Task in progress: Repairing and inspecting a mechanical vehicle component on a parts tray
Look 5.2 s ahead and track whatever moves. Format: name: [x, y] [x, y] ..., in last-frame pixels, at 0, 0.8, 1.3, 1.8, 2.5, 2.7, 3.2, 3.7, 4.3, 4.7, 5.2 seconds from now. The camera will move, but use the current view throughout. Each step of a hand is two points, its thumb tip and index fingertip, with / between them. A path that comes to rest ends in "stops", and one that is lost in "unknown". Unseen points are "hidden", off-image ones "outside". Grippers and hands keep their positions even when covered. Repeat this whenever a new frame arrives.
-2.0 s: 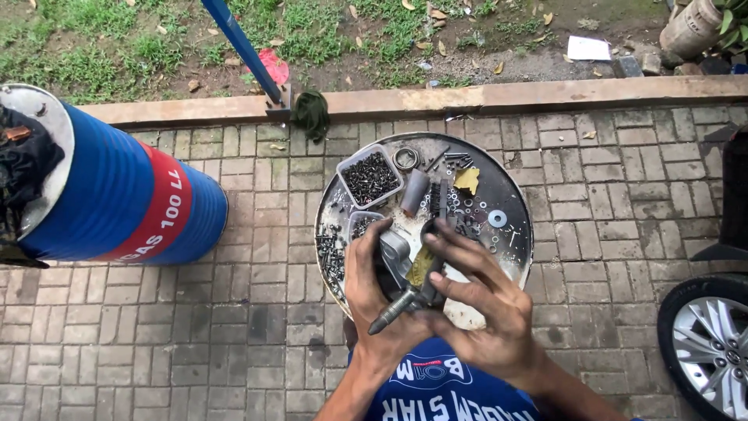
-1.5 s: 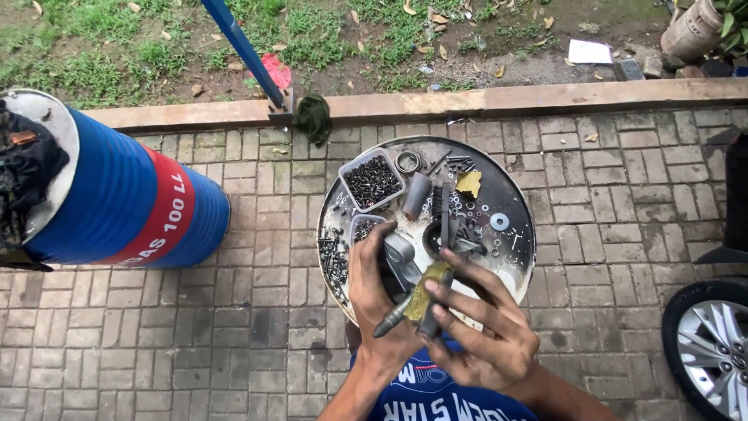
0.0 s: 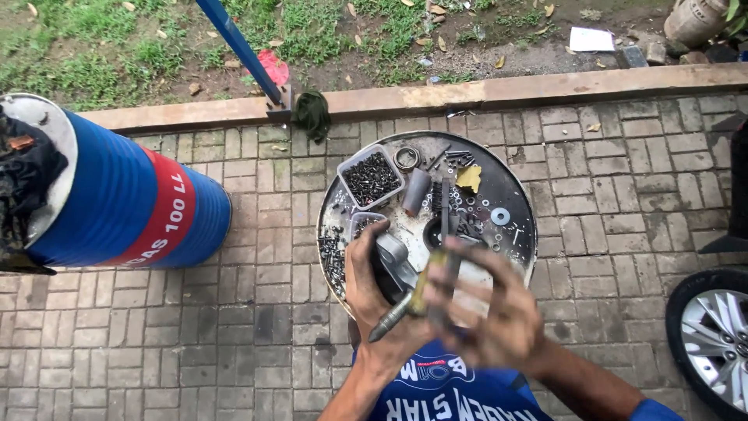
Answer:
metal and rubber engine mount: [397, 275] [400, 268] [399, 267] [395, 267] [387, 261] [388, 259] [390, 260] [389, 261] [392, 267] stops
folded yellow and dark gray sandpaper: [432, 284] [436, 287] [435, 290] [422, 291] [418, 267] [420, 269] [416, 273] [422, 269] [426, 283] [437, 250] [446, 248]
left hand: [443, 269]/[383, 222] [443, 279]/[388, 216] [449, 276]/[389, 215] [440, 285]/[389, 216] [430, 268]/[387, 214] [431, 269]/[387, 213] [426, 264]/[388, 212] [435, 279]/[389, 215] [441, 286]/[389, 215] [438, 293]/[394, 218] [435, 286]/[390, 215]
right hand: [427, 322]/[424, 300] [434, 318]/[429, 294] [434, 317]/[426, 296] [424, 319]/[415, 297] [419, 306]/[413, 286] [418, 307]/[412, 292] [417, 314]/[407, 294] [420, 313]/[413, 298] [428, 311]/[417, 293] [456, 243]/[446, 243] [462, 242]/[454, 225]

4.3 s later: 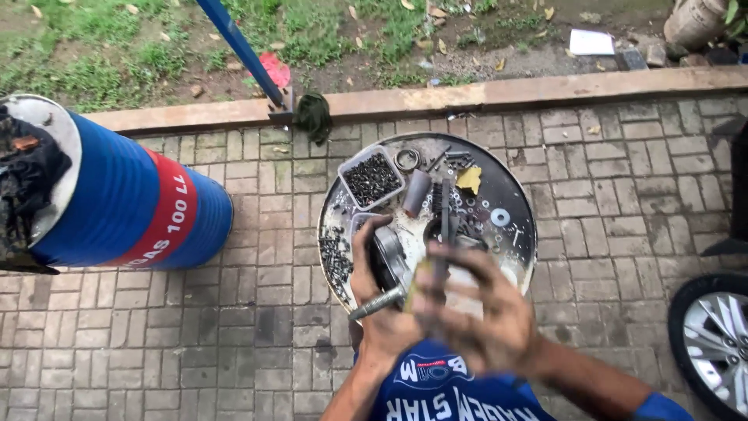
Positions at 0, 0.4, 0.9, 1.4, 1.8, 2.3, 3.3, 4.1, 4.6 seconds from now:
metal and rubber engine mount: [392, 267] [398, 270] [396, 268] [404, 267] [399, 262] [397, 263] [400, 268] [428, 267] [421, 282]
folded yellow and dark gray sandpaper: [425, 283] [436, 250] [445, 248] [436, 263] [432, 268] [429, 279] [457, 228] [465, 218] [465, 241]
left hand: [439, 285]/[388, 215] [437, 292]/[394, 219] [434, 285]/[390, 216] [440, 281]/[400, 214] [440, 288]/[396, 216] [436, 291]/[397, 218] [439, 284]/[395, 218] [447, 294]/[391, 226] [412, 273]/[410, 239]
right hand: [427, 310]/[416, 293] [454, 243]/[444, 243] [461, 243]/[453, 226] [441, 278]/[439, 270] [431, 315]/[428, 290] [428, 318]/[425, 293] [465, 234]/[454, 217] [466, 220]/[461, 216] [456, 248]/[462, 235]

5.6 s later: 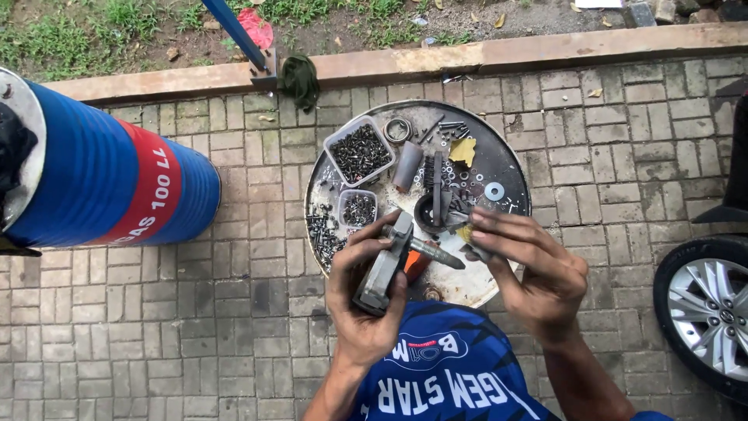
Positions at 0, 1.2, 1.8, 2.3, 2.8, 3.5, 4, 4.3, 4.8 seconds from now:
metal and rubber engine mount: [387, 262] [378, 257] [381, 256] [384, 255] [382, 253] [402, 267] [408, 275] [412, 278] [404, 275]
folded yellow and dark gray sandpaper: [472, 240] [433, 265] [448, 256] [443, 250] [439, 253] [449, 260] [437, 268] [514, 204] [419, 243]
left hand: [404, 281]/[387, 246] [388, 280]/[377, 230] [391, 283]/[375, 228] [388, 279]/[370, 227] [388, 274]/[365, 218] [393, 275]/[379, 216] [397, 272]/[402, 236] [398, 279]/[420, 233] [396, 260]/[399, 253]
right hand: [476, 259]/[478, 244] [447, 247]/[444, 239] [462, 239]/[444, 237] [456, 277]/[445, 256] [441, 281]/[433, 263] [446, 292]/[442, 269] [438, 291]/[431, 279] [529, 216]/[551, 206] [416, 281]/[418, 253]

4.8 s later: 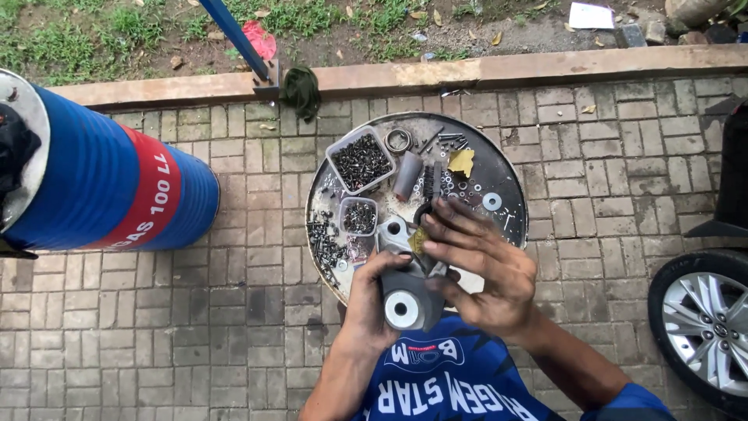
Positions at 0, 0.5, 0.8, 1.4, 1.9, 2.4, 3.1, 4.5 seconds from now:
metal and rubber engine mount: [408, 278] [417, 265] [419, 262] [388, 257] [375, 250] [362, 250] [380, 250] [370, 249]
folded yellow and dark gray sandpaper: [425, 246] [462, 217] [455, 199] [441, 220] [440, 241] [430, 264] [432, 265] [425, 275]
left hand: [400, 263]/[403, 257] [392, 269]/[397, 223] [419, 301]/[400, 214] [351, 254]/[382, 210] [406, 266]/[374, 214] [379, 259]/[372, 226] [379, 243]/[393, 239] [352, 252]/[388, 230]
right hand: [423, 282]/[425, 254] [461, 239]/[471, 221] [463, 221]/[468, 179] [434, 236]/[437, 211] [434, 245]/[435, 237] [422, 274]/[424, 256] [444, 291]/[417, 292] [436, 276]/[417, 263]

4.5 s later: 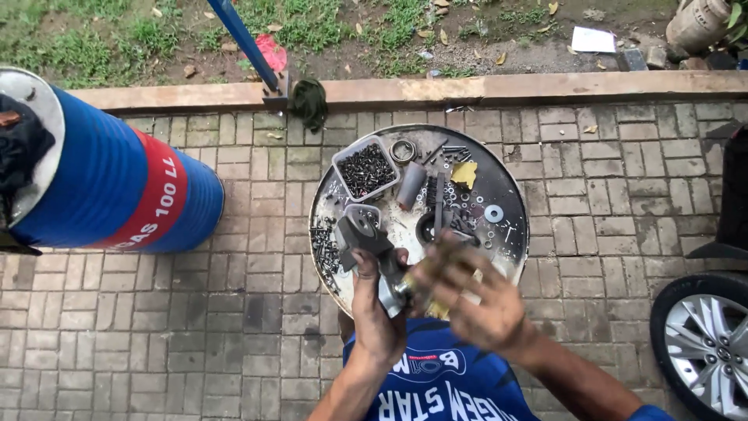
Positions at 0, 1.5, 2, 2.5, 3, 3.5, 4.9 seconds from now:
metal and rubber engine mount: [374, 254] [361, 274] [367, 258] [366, 254] [368, 254] [388, 255] [398, 275]
folded yellow and dark gray sandpaper: [427, 281] [423, 271] [450, 277] [439, 271] [447, 279] [462, 270] [441, 298]
left hand: [357, 255]/[391, 237] [409, 306]/[349, 236] [345, 270]/[395, 251] [351, 255]/[389, 251] [364, 263]/[382, 246] [412, 273]/[408, 252] [419, 307]/[380, 247]
right hand: [438, 283]/[420, 269] [443, 278]/[411, 265] [427, 295]/[435, 264] [421, 279]/[420, 272] [423, 284]/[420, 277] [452, 275]/[449, 274] [416, 296]/[413, 290]

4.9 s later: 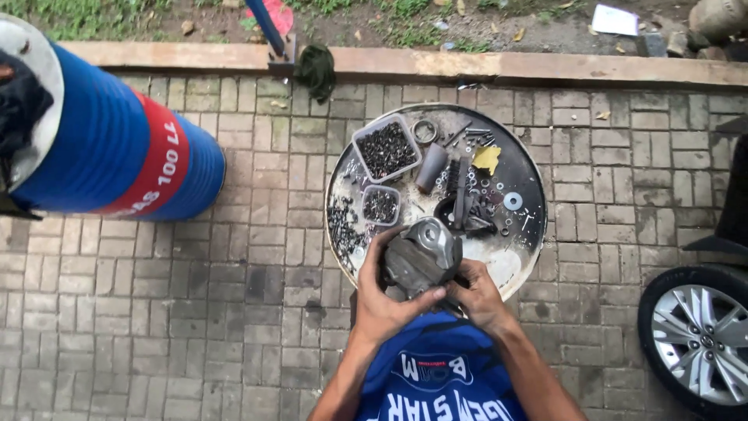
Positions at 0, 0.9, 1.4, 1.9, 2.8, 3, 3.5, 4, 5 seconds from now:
metal and rubber engine mount: [421, 260] [396, 255] [386, 227] [382, 235] [395, 232] [396, 234] [389, 231] [378, 231] [375, 238]
folded yellow and dark gray sandpaper: [460, 284] [464, 254] [466, 231] [456, 223] [463, 228] [469, 230] [461, 209] [482, 215] [471, 214]
left hand: [448, 297]/[406, 231] [391, 257]/[388, 215] [389, 248]/[380, 204] [391, 261]/[384, 211] [400, 258]/[392, 217] [399, 261]/[398, 206] [405, 258]/[405, 207] [390, 257]/[384, 197] [395, 256]/[394, 202]
right hand: [435, 280]/[432, 274] [410, 255]/[408, 240] [473, 233]/[470, 208] [441, 232]/[441, 194] [444, 228]/[442, 213] [449, 231]/[447, 216] [461, 214]/[453, 185] [470, 224]/[488, 203] [452, 234]/[478, 202]

